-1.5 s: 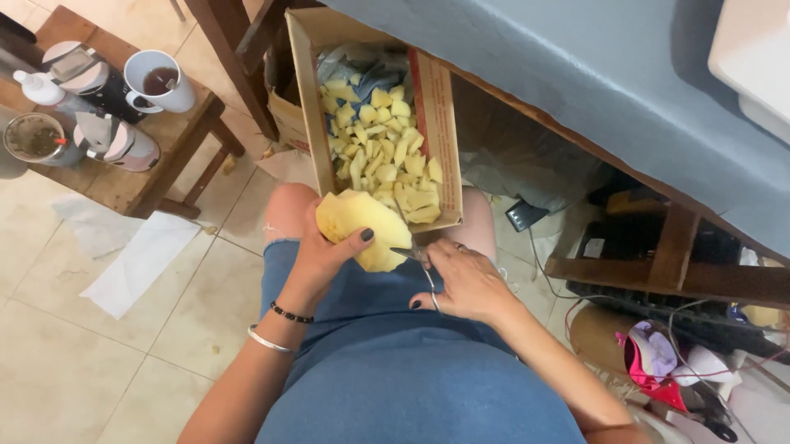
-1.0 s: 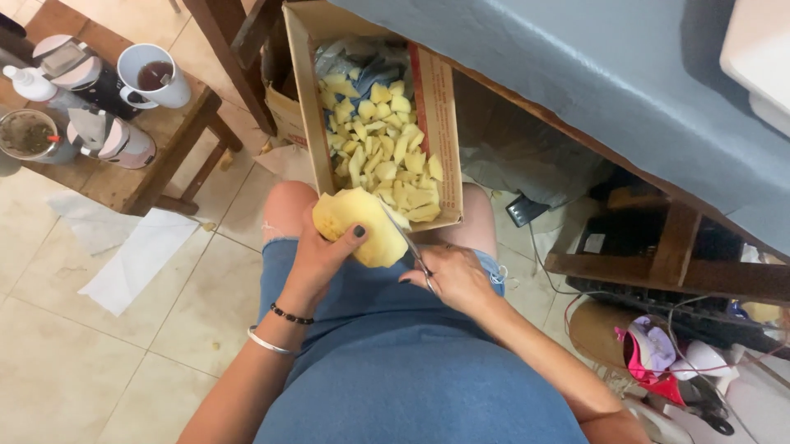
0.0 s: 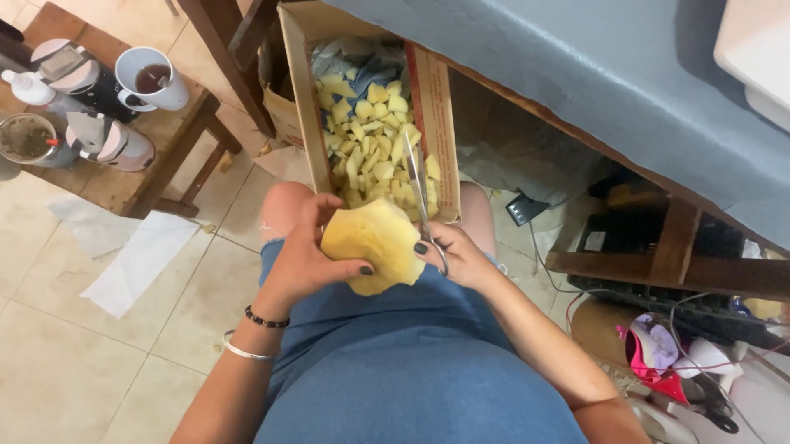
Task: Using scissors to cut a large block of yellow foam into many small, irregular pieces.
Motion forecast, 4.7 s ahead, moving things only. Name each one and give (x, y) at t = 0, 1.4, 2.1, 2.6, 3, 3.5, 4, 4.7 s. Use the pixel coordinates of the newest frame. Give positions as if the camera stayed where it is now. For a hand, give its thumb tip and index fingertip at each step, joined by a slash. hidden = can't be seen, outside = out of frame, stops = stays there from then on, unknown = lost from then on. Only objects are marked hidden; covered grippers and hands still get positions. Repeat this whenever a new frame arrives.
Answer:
large yellow foam piece: (373, 247) (371, 237) (371, 243) (353, 228) (372, 233) (379, 249) (373, 236) (351, 216)
metal scissors: (422, 210) (414, 238) (409, 238) (429, 229) (437, 202) (420, 215) (411, 255) (410, 240)
left hand: (370, 271)/(337, 197) (381, 248)/(372, 204) (384, 255)/(374, 217) (369, 241)/(348, 188) (391, 273)/(346, 176) (394, 269)/(374, 217) (383, 247)/(367, 208) (360, 229)/(350, 190)
right hand: (411, 245)/(403, 237) (411, 265)/(432, 261) (410, 264)/(434, 257) (417, 263)/(420, 243) (403, 237)/(407, 240) (404, 255)/(407, 244) (399, 295)/(418, 273) (407, 267)/(425, 271)

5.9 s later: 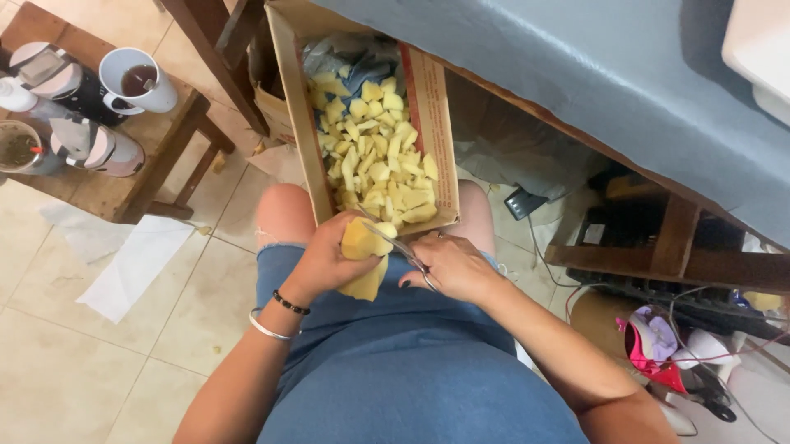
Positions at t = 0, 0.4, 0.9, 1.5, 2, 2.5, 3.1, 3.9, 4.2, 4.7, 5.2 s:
large yellow foam piece: (365, 254) (362, 249) (355, 236) (359, 248) (360, 253) (364, 250) (360, 243) (363, 242) (352, 236) (368, 257) (365, 254)
metal scissors: (404, 250) (400, 243) (403, 241) (416, 245) (400, 245) (396, 239) (399, 238) (399, 241) (420, 241) (399, 246) (398, 251)
left hand: (380, 257)/(375, 227) (373, 253)/(367, 221) (373, 241)/(342, 186) (371, 253)/(361, 218) (374, 249)/(369, 224) (377, 248)/(371, 226) (381, 249)/(361, 212) (373, 249)/(359, 219) (367, 245)/(354, 207) (378, 266)/(373, 236) (377, 262)/(369, 226)
right hand: (399, 281)/(423, 264) (399, 275)/(419, 265) (399, 281)/(421, 253) (407, 286)/(429, 262) (398, 274)/(424, 265) (392, 265)/(416, 263) (395, 277)/(423, 244) (401, 264)/(428, 263) (410, 264)/(432, 262) (398, 284)/(422, 249) (405, 275)/(430, 264)

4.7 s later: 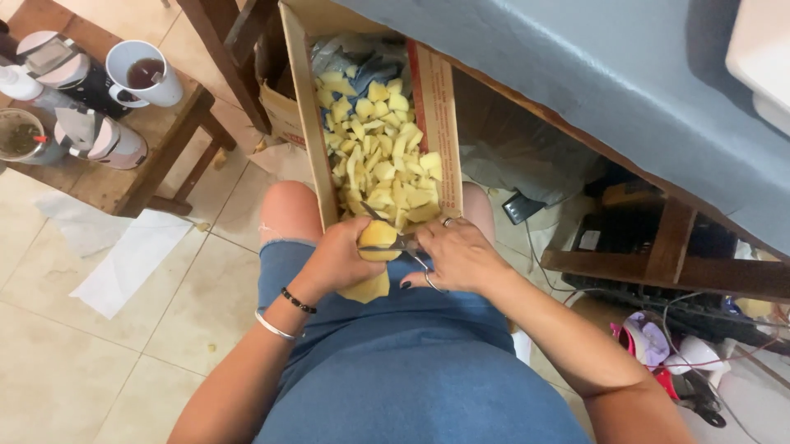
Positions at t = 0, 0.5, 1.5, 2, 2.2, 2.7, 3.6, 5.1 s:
large yellow foam piece: (374, 255) (372, 253) (378, 226) (397, 247) (401, 258) (403, 259) (388, 238) (374, 269)
metal scissors: (405, 245) (403, 250) (442, 218) (469, 211) (460, 213) (449, 223) (439, 253) (432, 262)
left hand: (384, 265)/(379, 235) (383, 260)/(376, 225) (399, 250)/(373, 181) (405, 319)/(378, 190) (418, 338)/(393, 197) (418, 297)/(402, 218) (384, 233)/(367, 203) (384, 258)/(383, 221)
right hand: (403, 283)/(427, 249) (409, 275)/(434, 264) (423, 246)/(424, 236) (427, 240)/(428, 247) (422, 244)/(426, 253) (418, 254)/(421, 247) (409, 277)/(423, 223) (434, 306)/(445, 270)

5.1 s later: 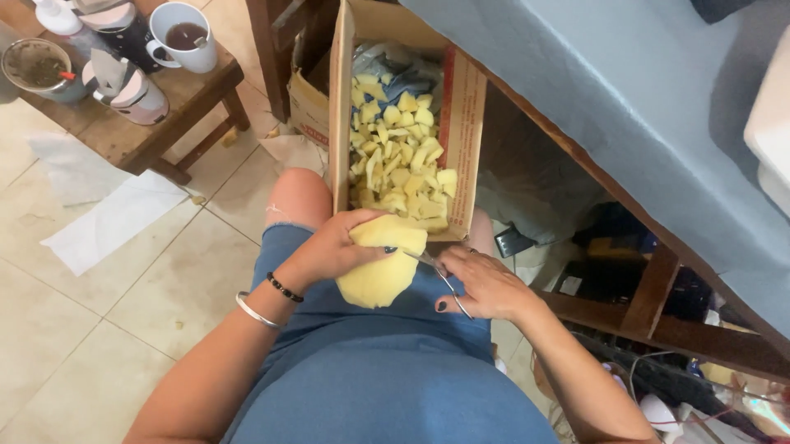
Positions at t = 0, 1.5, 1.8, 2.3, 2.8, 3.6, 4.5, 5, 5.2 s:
large yellow foam piece: (381, 260) (375, 245) (374, 244) (376, 242) (391, 250) (366, 238) (385, 249) (378, 237) (377, 234)
metal scissors: (434, 266) (418, 238) (417, 239) (441, 225) (423, 219) (435, 253) (414, 244) stops
left hand: (394, 251)/(398, 216) (391, 237)/(391, 211) (389, 237)/(388, 210) (391, 242)/(386, 196) (409, 301)/(406, 186) (395, 246)/(381, 208) (406, 252)/(403, 232) (406, 244)/(397, 223) (402, 245)/(393, 219)
right hand: (430, 309)/(445, 277) (415, 266)/(440, 263) (418, 267)/(440, 266) (422, 257)/(427, 236) (396, 252)/(400, 248) (418, 297)/(439, 267) (406, 274)/(433, 259) (405, 262)/(431, 263) (405, 263)/(429, 268)

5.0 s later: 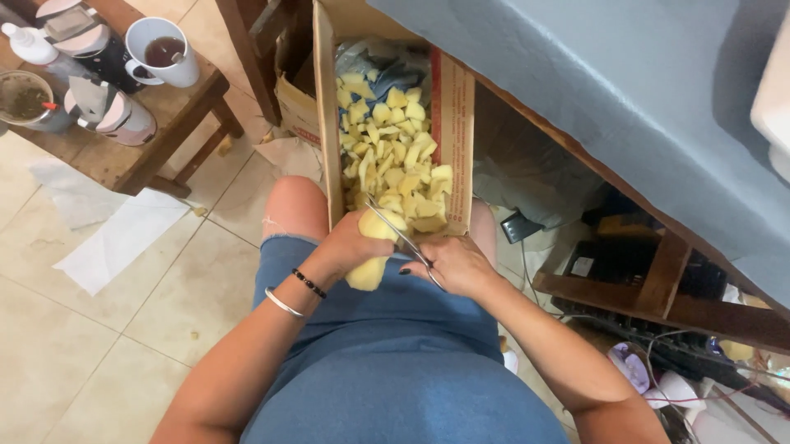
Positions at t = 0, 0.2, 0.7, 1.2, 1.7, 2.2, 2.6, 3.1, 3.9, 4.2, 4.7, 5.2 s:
large yellow foam piece: (374, 245) (372, 243) (390, 229) (401, 260) (374, 247) (371, 241) (368, 237) (365, 238) (371, 250) (379, 266) (370, 243) (365, 239)
metal scissors: (410, 244) (408, 243) (428, 218) (433, 211) (425, 257) (407, 244) (408, 246) (430, 256) (412, 254) (409, 263) (407, 248) (431, 256)
left hand: (402, 251)/(392, 228) (397, 252)/(387, 225) (403, 258)/(386, 200) (409, 310)/(407, 205) (383, 267)/(378, 212) (384, 256)/(379, 208) (384, 251)/(374, 211) (373, 257)/(376, 209) (379, 267)/(387, 231) (384, 280)/(388, 251) (374, 260)/(384, 224) (377, 260)/(363, 202)
right hand: (403, 269)/(430, 266) (403, 270)/(429, 272) (398, 255)/(408, 238) (406, 252)/(409, 256) (416, 305)/(433, 267) (406, 270)/(432, 262) (406, 268)/(433, 268) (417, 288)/(437, 263) (410, 284)/(435, 274) (399, 290)/(424, 267) (407, 274)/(430, 268) (417, 292)/(435, 265)

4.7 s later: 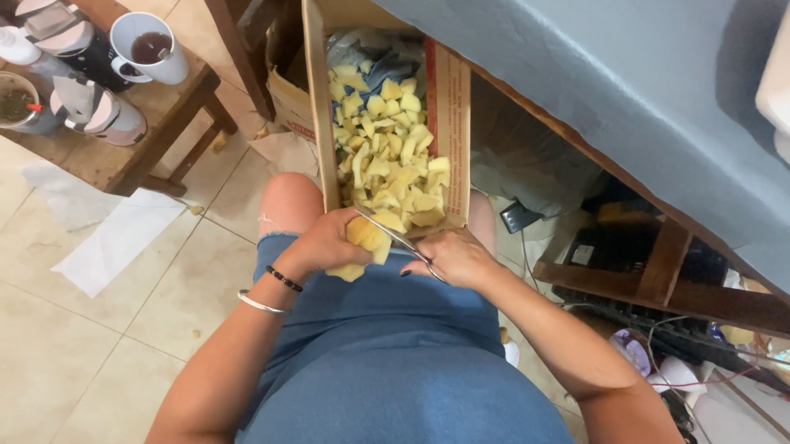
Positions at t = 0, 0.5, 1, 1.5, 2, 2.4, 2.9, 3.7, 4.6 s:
large yellow foam piece: (367, 241) (362, 237) (375, 252) (369, 246) (371, 248) (366, 242) (368, 247) (334, 230) (500, 275)
metal scissors: (405, 244) (429, 252) (406, 248) (403, 247) (400, 245) (398, 242) (398, 247) (448, 230) (566, 295)
left hand: (371, 257)/(381, 221) (374, 257)/(359, 199) (395, 265)/(385, 221) (389, 254)/(381, 219) (395, 255)/(382, 226) (391, 249)/(380, 218) (392, 256)/(380, 230) (354, 259)/(321, 185) (410, 226)/(419, 210)
right hand: (405, 270)/(429, 264) (416, 289)/(433, 261) (399, 289)/(422, 243) (403, 272)/(431, 261) (397, 269)/(420, 252) (396, 270)/(418, 264) (395, 268)/(419, 258) (439, 251)/(436, 261) (513, 303)/(519, 284)

